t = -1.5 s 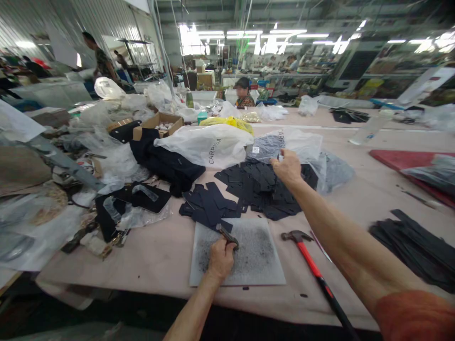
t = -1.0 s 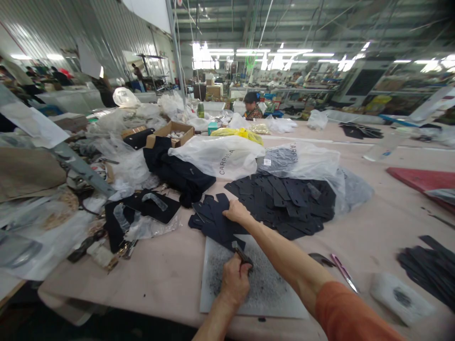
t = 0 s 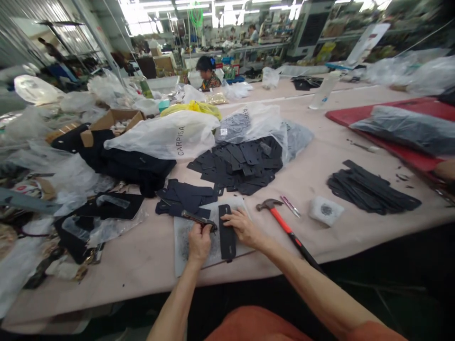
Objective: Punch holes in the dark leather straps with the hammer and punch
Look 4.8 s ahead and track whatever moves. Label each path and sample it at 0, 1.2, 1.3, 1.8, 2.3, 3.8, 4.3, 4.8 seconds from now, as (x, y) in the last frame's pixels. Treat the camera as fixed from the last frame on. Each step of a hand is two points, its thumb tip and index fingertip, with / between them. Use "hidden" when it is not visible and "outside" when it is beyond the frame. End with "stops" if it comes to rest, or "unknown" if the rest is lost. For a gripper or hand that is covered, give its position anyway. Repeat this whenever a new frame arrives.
red and black claw hammer: (287, 230) (287, 230) (287, 230) (287, 230) (287, 230) (294, 153) (289, 197) (286, 226)
metal hole punch: (198, 220) (206, 205) (207, 206) (207, 205) (215, 204) stops
left hand: (208, 224)/(208, 223) (214, 209)/(216, 208) (215, 209)/(217, 208) (217, 208)/(219, 207) (219, 208)/(221, 206) (216, 211)/(217, 209) unknown

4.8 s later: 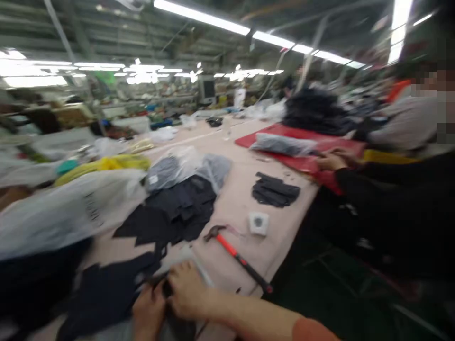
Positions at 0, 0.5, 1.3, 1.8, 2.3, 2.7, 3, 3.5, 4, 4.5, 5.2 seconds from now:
red and black claw hammer: (236, 255) (236, 255) (236, 255) (236, 257) (234, 258) (234, 258) (234, 258) (234, 258) (234, 258) (232, 257) (209, 225)
metal hole punch: (154, 281) (131, 300) (139, 300) (141, 298) (133, 315) (138, 304) (140, 304) (145, 304) (154, 298) (157, 294) (162, 288)
dark leather strap: (178, 313) (174, 317) (171, 320) (171, 320) (161, 287) (157, 280) (158, 278) stops
left hand: (175, 262)/(177, 261) (145, 299)/(148, 295) (148, 303)/(152, 300) (149, 303)/(152, 297) (146, 306)/(149, 298) (151, 303)/(154, 296) (154, 301)/(158, 294) (158, 299)/(161, 291) (161, 299)/(165, 288) (162, 298)/(165, 288) (162, 301)/(165, 294)
right hand: (173, 294)/(171, 277) (165, 306)/(161, 286) (183, 301)/(179, 304) (251, 318)/(250, 313) (169, 331)/(162, 295) (169, 308)/(163, 283) (175, 299)/(168, 290) (176, 298)/(168, 288) (177, 298)/(168, 288) (219, 259)/(219, 247) (201, 253)/(206, 259)

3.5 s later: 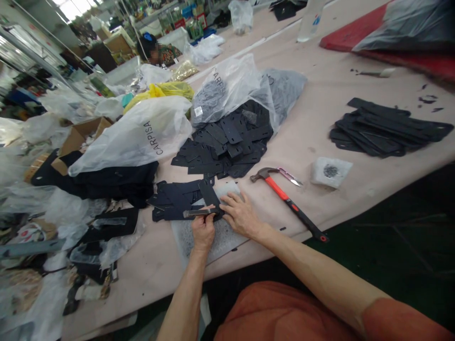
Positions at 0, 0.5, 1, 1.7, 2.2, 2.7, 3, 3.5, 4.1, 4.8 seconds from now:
red and black claw hammer: (287, 200) (287, 200) (285, 199) (284, 154) outside (287, 206) (276, 202) stops
metal hole punch: (201, 212) (208, 211) (210, 209) (213, 206) (214, 206) (213, 207) (211, 208) (183, 208) (193, 218) (200, 218)
left hand: (211, 212)/(213, 208) (213, 213)/(216, 207) (214, 212)/(215, 206) (214, 214)/(216, 210) (214, 214)/(216, 211) (214, 213)/(216, 211) (214, 212)/(215, 208) (197, 209)/(199, 209) (200, 220)/(203, 214) (202, 223)/(205, 217)
right hand: (225, 216)/(218, 208) (226, 216)/(219, 207) (269, 197)/(270, 187) (272, 189)/(273, 197) (258, 206)/(266, 207) (279, 202)/(285, 213) (248, 206)/(242, 195) (222, 216)/(215, 204) (205, 195)/(204, 183) (172, 206)/(179, 194)

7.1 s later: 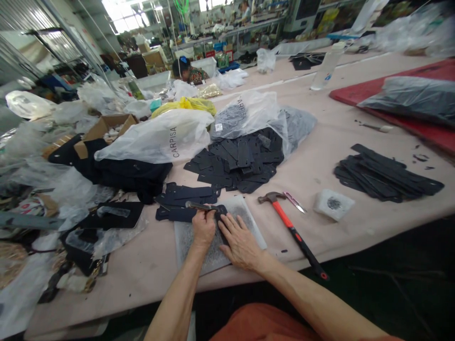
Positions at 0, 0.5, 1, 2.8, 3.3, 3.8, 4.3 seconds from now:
red and black claw hammer: (290, 226) (290, 226) (290, 226) (260, 211) (284, 219) stops
metal hole punch: (201, 207) (207, 207) (210, 205) (219, 205) (218, 205) (197, 197) (207, 209)
left hand: (212, 210)/(214, 208) (217, 208)/(219, 206) (218, 208)/(220, 206) (219, 211)/(221, 209) (218, 210)/(220, 209) (207, 201)/(208, 202) (214, 216)/(217, 213)
right hand: (220, 247)/(219, 224) (226, 240)/(222, 225) (226, 240)/(222, 224) (263, 214)/(272, 220) (276, 219)/(275, 214) (229, 259)/(225, 228) (229, 215)/(224, 213)

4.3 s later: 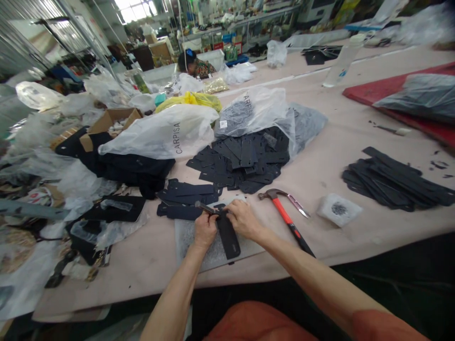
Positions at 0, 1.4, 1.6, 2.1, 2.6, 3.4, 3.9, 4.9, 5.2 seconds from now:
metal hole punch: (208, 208) (208, 209) (209, 210) (209, 210) (198, 208) (208, 215) (216, 216) (217, 213) (218, 212)
dark leather strap: (227, 233) (227, 232) (227, 232) (227, 232) (217, 206) (218, 201) stops
right hand: (229, 216)/(225, 213) (341, 312)/(346, 321) (312, 292)/(315, 298) (255, 266)/(250, 249) (224, 227)/(223, 210) (230, 221)/(224, 210) (230, 221)/(225, 210) (244, 218)/(240, 205) (285, 228)/(285, 219)

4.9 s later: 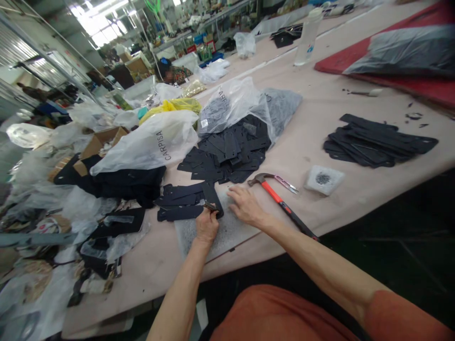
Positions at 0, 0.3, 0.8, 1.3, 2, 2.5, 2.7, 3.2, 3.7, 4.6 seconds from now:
red and black claw hammer: (281, 202) (278, 202) (279, 213) (245, 175) (284, 202) stops
metal hole punch: (210, 207) (211, 206) (215, 207) (217, 207) (213, 206) (209, 207) (188, 207) (204, 221) (208, 227) (199, 227)
dark leather strap: (212, 197) (212, 197) (212, 197) (212, 197) (212, 197) (212, 196) (212, 200) (213, 200) (184, 171) hidden
dark leather strap: (179, 214) (179, 214) (179, 214) (179, 214) (179, 214) (179, 214) (179, 214) (179, 214) (179, 214) (205, 208)
left hand: (214, 211)/(216, 205) (214, 212)/(216, 207) (214, 213)/(217, 209) (215, 213)/(217, 209) (214, 212)/(216, 209) (211, 209)/(213, 205) (200, 208)/(202, 207) (205, 221)/(208, 214) (205, 230)/(210, 221) (201, 226)/(205, 219)
right hand: (234, 205)/(229, 194) (274, 206)/(273, 199) (262, 198)/(265, 204) (234, 191)/(247, 195) (276, 200)/(279, 204) (220, 216)/(216, 206) (222, 216)/(217, 207) (211, 196)/(212, 186) (192, 178)/(193, 173) (210, 201)/(208, 204)

